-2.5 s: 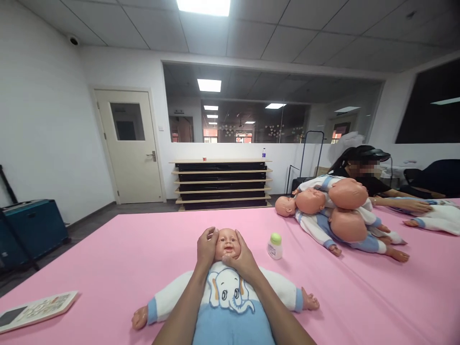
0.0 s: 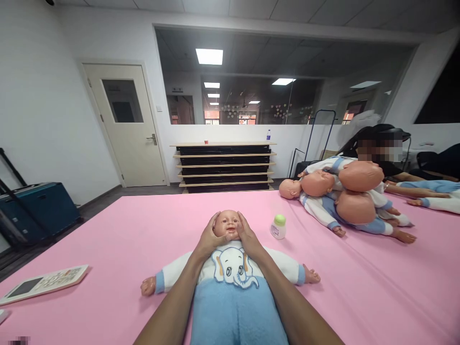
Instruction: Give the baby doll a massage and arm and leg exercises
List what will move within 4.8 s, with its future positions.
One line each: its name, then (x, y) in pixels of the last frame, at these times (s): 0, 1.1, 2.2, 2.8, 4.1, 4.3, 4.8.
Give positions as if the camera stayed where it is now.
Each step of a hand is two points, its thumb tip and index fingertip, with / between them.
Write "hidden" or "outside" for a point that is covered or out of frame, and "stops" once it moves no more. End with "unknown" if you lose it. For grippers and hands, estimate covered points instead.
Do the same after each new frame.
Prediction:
left hand: (230, 236)/(219, 213) (231, 236)/(219, 213) (228, 233)/(219, 213) (226, 229)/(219, 213) (226, 226)/(221, 212) (230, 231)/(221, 212) (231, 234)/(220, 212)
right hand: (238, 224)/(240, 213) (238, 225)/(240, 213) (235, 227)/(240, 213) (232, 233)/(240, 213) (232, 234)/(242, 212) (233, 233)/(242, 212) (245, 221)/(243, 212)

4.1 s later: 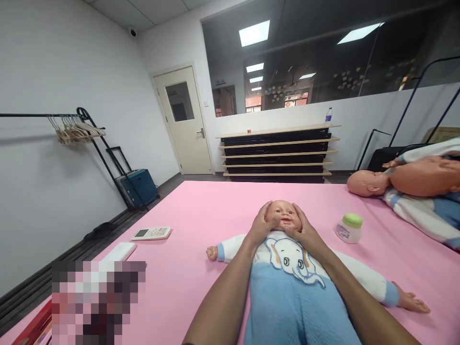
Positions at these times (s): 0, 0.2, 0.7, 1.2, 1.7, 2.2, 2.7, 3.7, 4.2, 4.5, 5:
left hand: (280, 217)/(272, 203) (285, 223)/(272, 202) (287, 226)/(272, 202) (279, 214)/(273, 202) (287, 226)/(271, 202) (281, 217)/(273, 202) (284, 221)/(272, 202) (275, 211)/(273, 202) (287, 227)/(272, 202) (284, 221)/(272, 202) (282, 218)/(272, 202)
right hand: (286, 226)/(297, 204) (288, 225)/(298, 205) (301, 215)/(298, 205) (287, 227)/(298, 204) (292, 220)/(297, 205) (294, 218)/(297, 204) (290, 222)/(297, 204) (288, 225)/(297, 204) (296, 217)/(297, 205) (297, 217)/(297, 204) (288, 224)/(297, 204)

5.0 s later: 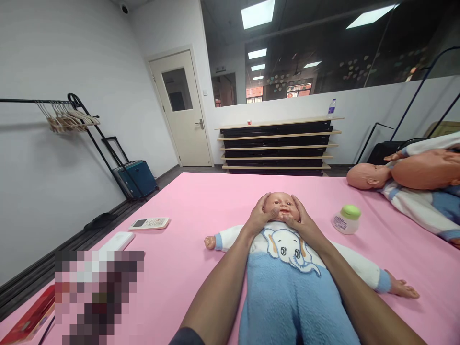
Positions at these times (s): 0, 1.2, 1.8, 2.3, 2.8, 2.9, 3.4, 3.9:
left hand: (278, 209)/(269, 194) (278, 208)/(270, 194) (282, 215)/(269, 194) (270, 202)/(270, 194) (284, 217)/(269, 194) (282, 215)/(269, 194) (274, 205)/(269, 195) (258, 200)/(257, 194)
right hand: (285, 215)/(294, 196) (285, 215)/(294, 196) (292, 208)/(294, 196) (285, 215)/(294, 196) (297, 206)/(294, 197) (289, 211)/(294, 196) (287, 213)/(294, 196) (308, 210)/(304, 202)

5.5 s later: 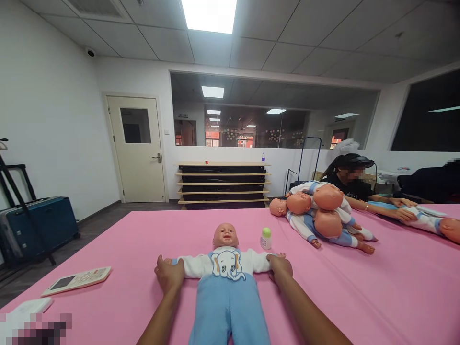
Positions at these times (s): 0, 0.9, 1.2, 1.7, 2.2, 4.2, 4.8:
baby doll in blue elephant romper: (227, 277) (227, 280) (227, 279) (227, 280) (226, 279) (222, 286) (219, 284)
small white bottle with green cap: (266, 239) (278, 235) (287, 234) (283, 234) (279, 233) stops
left hand: (181, 258)/(161, 256) (182, 257)/(164, 252) (182, 257)/(163, 252) (183, 256)/(164, 252) (182, 257)/(164, 252) (173, 256)/(158, 252) (185, 250)/(186, 248)
right hand: (269, 256)/(272, 264) (275, 233)/(281, 233) (284, 233)/(291, 232) unknown

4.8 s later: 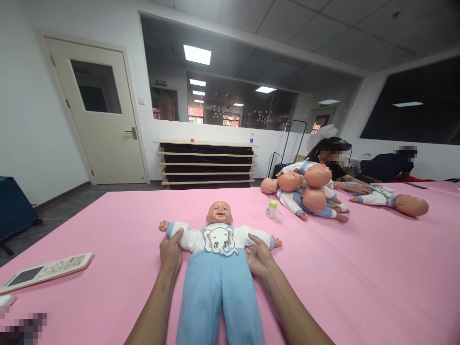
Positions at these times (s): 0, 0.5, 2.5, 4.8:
left hand: (181, 228)/(180, 227) (184, 233)/(180, 227) (185, 227)/(177, 218) (191, 229)/(182, 216)
right hand: (248, 235)/(240, 239) (237, 233)/(226, 234) (247, 227)/(251, 219) (243, 229)/(249, 218)

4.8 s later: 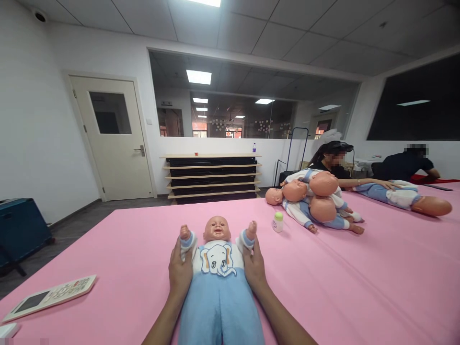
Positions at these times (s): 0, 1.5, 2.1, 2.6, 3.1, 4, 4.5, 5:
left hand: (192, 248)/(183, 235) (169, 249)/(166, 253) (205, 245)/(208, 233) (205, 250)/(209, 235) (173, 247)/(167, 246) (210, 255)/(218, 243) (182, 245)/(177, 235) (173, 247)/(167, 241)
right hand: (246, 246)/(251, 234) (259, 240)/(264, 239) (231, 261)/(224, 244) (232, 264)/(222, 248) (263, 244)/(270, 241) (233, 263)/(221, 248) (258, 244)/(265, 242) (259, 243)/(265, 240)

